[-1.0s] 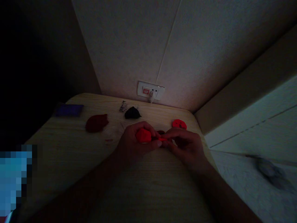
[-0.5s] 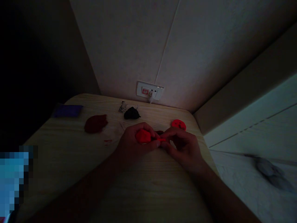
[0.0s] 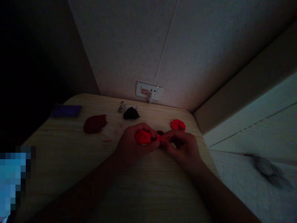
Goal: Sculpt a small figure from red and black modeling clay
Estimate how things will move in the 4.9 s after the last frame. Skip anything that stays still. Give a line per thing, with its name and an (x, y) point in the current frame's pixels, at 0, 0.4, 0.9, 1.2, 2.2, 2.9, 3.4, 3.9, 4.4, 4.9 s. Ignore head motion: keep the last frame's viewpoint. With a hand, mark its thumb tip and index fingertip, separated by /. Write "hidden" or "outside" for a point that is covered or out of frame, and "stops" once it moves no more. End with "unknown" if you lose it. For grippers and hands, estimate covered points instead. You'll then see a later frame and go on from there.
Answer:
bright red clay ball: (143, 138) (136, 130) (135, 129) (136, 129) (140, 133) (141, 136) (141, 136) (141, 136) (142, 138) (143, 141)
small red clay strip: (160, 139) (156, 130) (157, 130) (157, 131) (160, 137) (158, 137) (159, 137) (162, 139) (163, 134) (163, 133)
left hand: (160, 144)/(154, 138) (155, 133)/(146, 130) (155, 132)/(145, 128) (156, 133)/(146, 128) (159, 139)/(150, 134) (160, 141)/(152, 137) (159, 141)/(151, 136) (160, 141)/(152, 137) (160, 144)/(154, 140) (160, 146)/(157, 143)
right hand: (158, 143)/(161, 143) (170, 132)/(170, 126) (179, 126)/(173, 127) (166, 135)/(165, 128) (160, 142)/(161, 135) (160, 141)/(161, 138) (160, 141)/(160, 136) (161, 142)/(161, 142) (162, 139)/(166, 137) (161, 138)/(166, 137)

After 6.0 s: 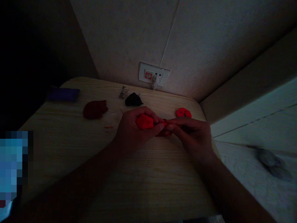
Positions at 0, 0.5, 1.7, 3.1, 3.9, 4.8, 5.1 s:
bright red clay ball: (145, 122) (142, 119) (151, 127) stops
small red clay strip: (166, 124) (173, 115) (160, 125) stops
left hand: (164, 126)/(157, 123) (154, 121)/(152, 119) (156, 132)/(154, 127) stops
right hand: (167, 126)/(166, 123) (175, 119)/(177, 117) (164, 124)/(161, 123) (170, 127)/(168, 128) (169, 128)/(167, 128) (169, 127)/(166, 125) (169, 127)/(166, 125)

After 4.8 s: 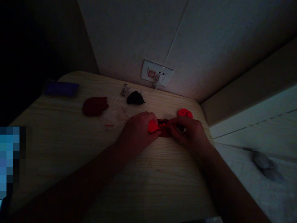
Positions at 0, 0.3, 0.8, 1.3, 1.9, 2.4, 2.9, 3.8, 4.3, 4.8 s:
bright red clay ball: (153, 126) (153, 126) (153, 126) (153, 126) (151, 126) (149, 117) (162, 128) (147, 122) (149, 130) (151, 130)
left hand: (157, 131)/(156, 126) (157, 132)/(156, 126) (157, 132)/(156, 126) (157, 132)/(156, 126) (157, 131)/(156, 127) (155, 120)/(153, 112) (170, 131)/(168, 127) (154, 125)/(152, 125) (157, 132)/(155, 125) (157, 132)/(154, 127)
right hand: (171, 127)/(168, 126) (171, 128)/(167, 126) (170, 127)/(167, 126) (170, 127)/(168, 125) (170, 127)/(167, 125) (180, 119)/(177, 123) (173, 134)/(169, 125) (173, 125)/(170, 123) (163, 130)/(160, 124) (165, 128)/(161, 126)

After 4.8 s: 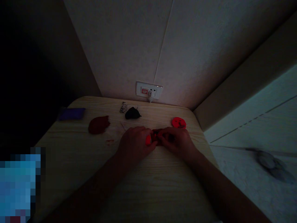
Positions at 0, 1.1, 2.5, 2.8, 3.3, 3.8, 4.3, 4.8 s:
right hand: (161, 138)/(157, 136) (161, 139)/(159, 136) (158, 136)/(156, 135) (158, 136)/(156, 136) (159, 138)/(156, 138) (158, 139)/(155, 137) (166, 135)/(164, 133) (166, 137)/(164, 137)

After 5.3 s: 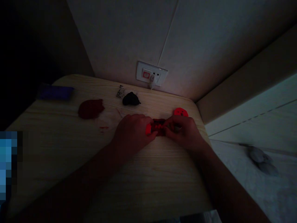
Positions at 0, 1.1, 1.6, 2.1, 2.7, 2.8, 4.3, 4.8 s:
bright red clay ball: (148, 129) (146, 128) (153, 124) (154, 123) (157, 123) (158, 122) hidden (153, 120)
left hand: (154, 132)/(151, 125) (153, 128)/(152, 124) (158, 131)/(158, 114) (158, 127)/(159, 114) (155, 129)/(162, 116) (157, 127)/(162, 116) unknown
right hand: (166, 129)/(165, 128) (167, 127)/(165, 125) (160, 131)/(158, 120) (161, 128)/(158, 119) (161, 128)/(159, 124) (162, 127)/(158, 122) (155, 125)/(150, 121) (164, 126)/(157, 121)

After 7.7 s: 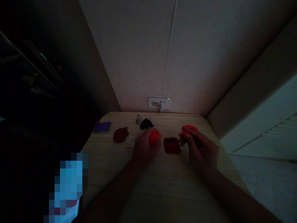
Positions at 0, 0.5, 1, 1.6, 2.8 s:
bright red clay ball: (155, 137) (134, 124) (134, 132) (135, 141) (131, 142)
left hand: (158, 137)/(158, 137) (136, 122)/(137, 122) unknown
right hand: (185, 135)/(182, 130) (177, 135)/(182, 135) (185, 128)/(179, 128) (176, 134)/(175, 132) (185, 125)/(183, 133)

